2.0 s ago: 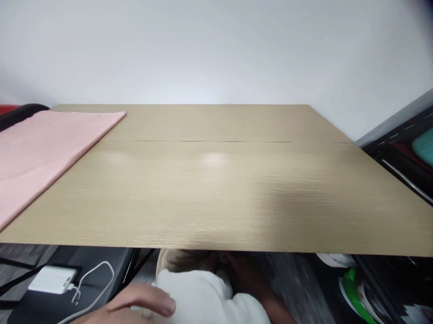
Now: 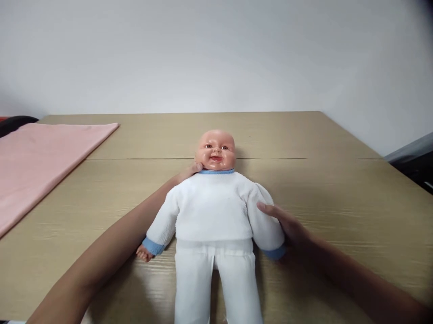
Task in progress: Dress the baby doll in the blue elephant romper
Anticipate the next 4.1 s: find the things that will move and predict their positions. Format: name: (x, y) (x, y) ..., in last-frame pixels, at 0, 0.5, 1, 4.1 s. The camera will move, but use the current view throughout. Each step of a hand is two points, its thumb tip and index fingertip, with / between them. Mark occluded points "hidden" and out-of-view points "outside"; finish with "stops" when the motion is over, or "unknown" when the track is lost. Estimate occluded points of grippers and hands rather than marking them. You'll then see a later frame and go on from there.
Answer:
baby doll: (214, 229) (211, 183) (212, 179) (212, 179)
right hand: (253, 201)/(240, 199) (255, 193)/(257, 175) (253, 198)/(256, 181) outside

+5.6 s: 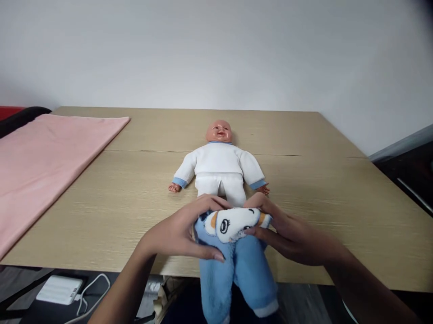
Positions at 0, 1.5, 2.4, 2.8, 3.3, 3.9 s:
blue elephant romper: (235, 252) (229, 245) (232, 268) (229, 267) (223, 282) (217, 263)
left hand: (223, 265)/(227, 219) (224, 220)/(226, 222) (213, 242)/(224, 221) (229, 294)/(229, 242) (200, 256)/(215, 262) (202, 252)/(201, 248)
right hand: (246, 230)/(241, 220) (244, 261)/(246, 261) (253, 299)/(218, 263) (230, 303)/(208, 256) (219, 276)/(209, 265) (221, 256)/(213, 244)

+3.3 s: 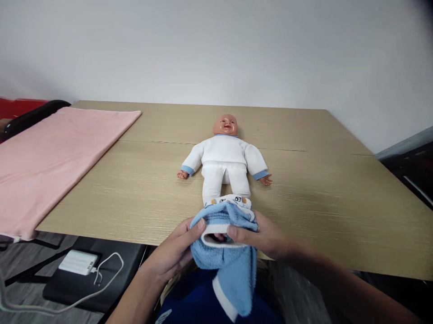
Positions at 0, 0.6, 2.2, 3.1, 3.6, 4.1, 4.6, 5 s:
blue elephant romper: (227, 243) (221, 238) (225, 209) (237, 214) (242, 218) (241, 217) (241, 214) (249, 214)
left hand: (208, 222)/(220, 232) (208, 228)/(206, 227) (203, 204)/(201, 197) (240, 200)/(235, 197) (237, 223)/(236, 212) (237, 216)/(241, 208) (244, 202)/(248, 197) (246, 234)/(251, 215)
right hand: (224, 235)/(215, 232) (224, 232)/(218, 223) unknown

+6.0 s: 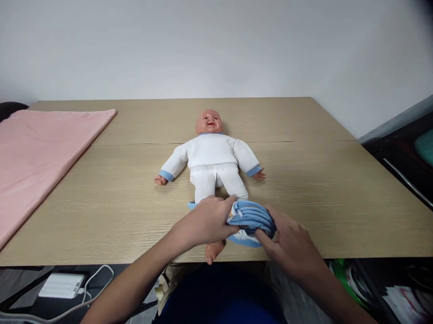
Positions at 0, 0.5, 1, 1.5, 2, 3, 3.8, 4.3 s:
blue elephant romper: (248, 221) (252, 223) (253, 226) (253, 230) (249, 225) (242, 218) (230, 217) (223, 199)
left hand: (236, 226)/(236, 216) (240, 223)/(238, 210) (245, 226)/(240, 215) (245, 230)/(241, 213) (243, 229)/(243, 212) (239, 224)/(225, 220) (205, 224)/(201, 218) (196, 184)/(197, 183)
right hand: (259, 228)/(257, 222) (263, 233)/(261, 225) (268, 233)/(269, 227) (262, 238)/(267, 235) (256, 228)/(261, 225) unknown

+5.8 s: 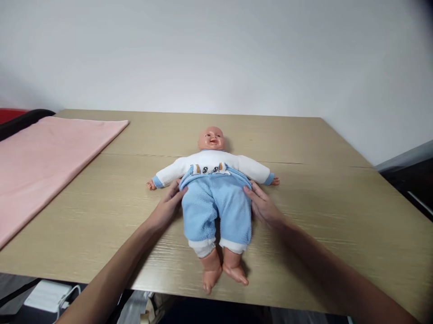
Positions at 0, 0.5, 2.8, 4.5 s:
left hand: (189, 187)/(190, 186) (191, 186)/(194, 183) (174, 163)/(172, 167) (200, 154)/(203, 157)
right hand: (243, 186)/(236, 182) (243, 185)/(239, 188) (188, 165)/(180, 164) (202, 159)/(206, 157)

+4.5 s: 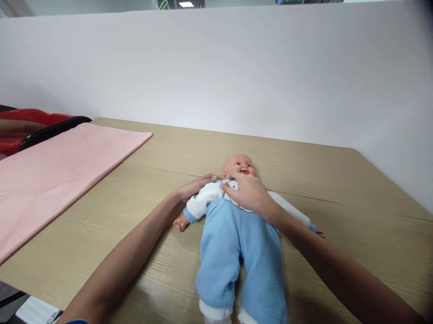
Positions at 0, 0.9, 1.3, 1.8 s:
left hand: (220, 178)/(222, 181) (214, 195)/(215, 191) (220, 183)/(222, 177) (281, 209)/(273, 204)
right hand: (222, 184)/(226, 182) (258, 204)/(263, 212) (288, 224)/(288, 211) (311, 228)/(313, 213)

